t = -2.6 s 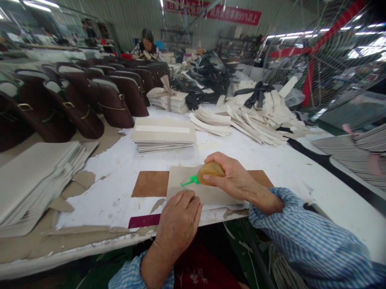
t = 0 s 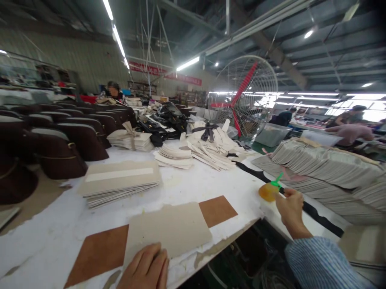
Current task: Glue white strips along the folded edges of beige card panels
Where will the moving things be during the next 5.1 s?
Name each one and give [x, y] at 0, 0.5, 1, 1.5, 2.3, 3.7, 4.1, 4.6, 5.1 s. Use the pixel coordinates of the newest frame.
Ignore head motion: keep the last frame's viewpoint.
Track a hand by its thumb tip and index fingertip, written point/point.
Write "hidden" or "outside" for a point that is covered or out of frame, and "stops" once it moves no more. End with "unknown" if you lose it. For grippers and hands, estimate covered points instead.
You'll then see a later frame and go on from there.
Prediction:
white strip with small holes: hidden hidden hidden [178, 153] [172, 249] [168, 229] [168, 228] [168, 229] [170, 231]

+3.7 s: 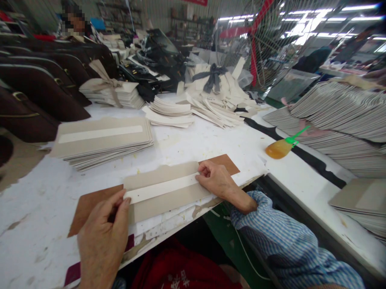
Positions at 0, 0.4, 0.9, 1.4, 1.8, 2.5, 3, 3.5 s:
left hand: [127, 199]/[126, 191] [127, 199]/[127, 191] [127, 199]/[126, 191] [127, 203]/[129, 195] [129, 202]/[131, 196] [129, 201]/[131, 197] [129, 200]/[132, 198] [140, 206]/[144, 192]
right hand: [200, 177]/[200, 174] [200, 177]/[200, 175] [202, 177]/[196, 181] [201, 179]/[196, 180] [201, 178]/[197, 180] [200, 178]/[197, 180] [200, 179]/[197, 180] [201, 186]/[200, 187]

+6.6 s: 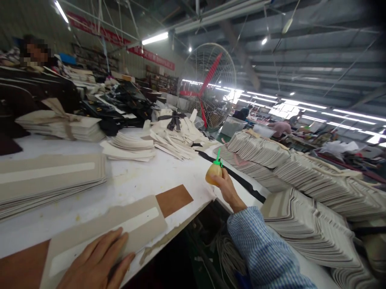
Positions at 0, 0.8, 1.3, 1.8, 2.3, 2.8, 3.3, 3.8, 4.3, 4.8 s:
amber glue bottle with green nozzle: hidden [139, 213] [106, 213] [114, 207] [90, 220] [76, 221] [67, 217] [52, 221] [70, 213] [97, 203]

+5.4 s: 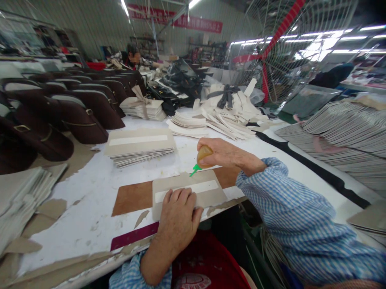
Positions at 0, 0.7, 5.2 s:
amber glue bottle with green nozzle: [204, 155] [230, 154] hidden
right hand: [201, 163]/[201, 156] [227, 159]/[227, 152] unknown

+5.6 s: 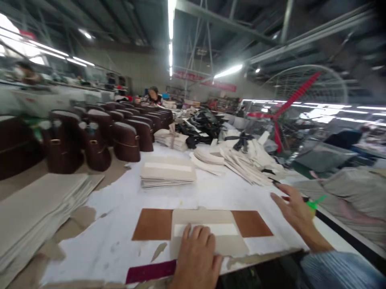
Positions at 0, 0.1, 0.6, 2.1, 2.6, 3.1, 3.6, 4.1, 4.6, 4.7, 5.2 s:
narrow white strip: hidden hidden hidden hidden hidden [236, 167] [243, 174] [214, 227] [208, 220] [207, 218] [205, 215]
right hand: [268, 188]/[271, 184] [260, 187]/[260, 182] [217, 169]/[216, 172] [244, 177]/[248, 175] [243, 178]/[246, 175] [244, 176]/[248, 175] [250, 180]/[243, 177] [244, 230]/[234, 228] [239, 218]/[241, 220] [235, 213]/[239, 217] [231, 211]/[232, 215]

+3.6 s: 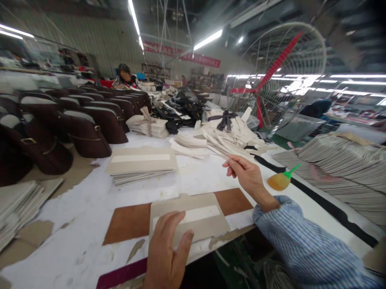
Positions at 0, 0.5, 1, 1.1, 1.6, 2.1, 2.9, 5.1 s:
narrow white strip: [222, 157] [191, 218] [187, 210] [187, 208] [186, 205] [186, 204] [186, 206] hidden
left hand: [184, 230]/[185, 216] [171, 232]/[169, 226] [163, 216]/[153, 212] [161, 215]/[153, 215] [154, 210]/[155, 214] [154, 210]/[152, 208] [154, 210]/[151, 204] unknown
right hand: [229, 162]/[223, 159] [221, 216]/[212, 215] [218, 202]/[222, 202] [215, 198]/[219, 200] [212, 196]/[214, 198] stops

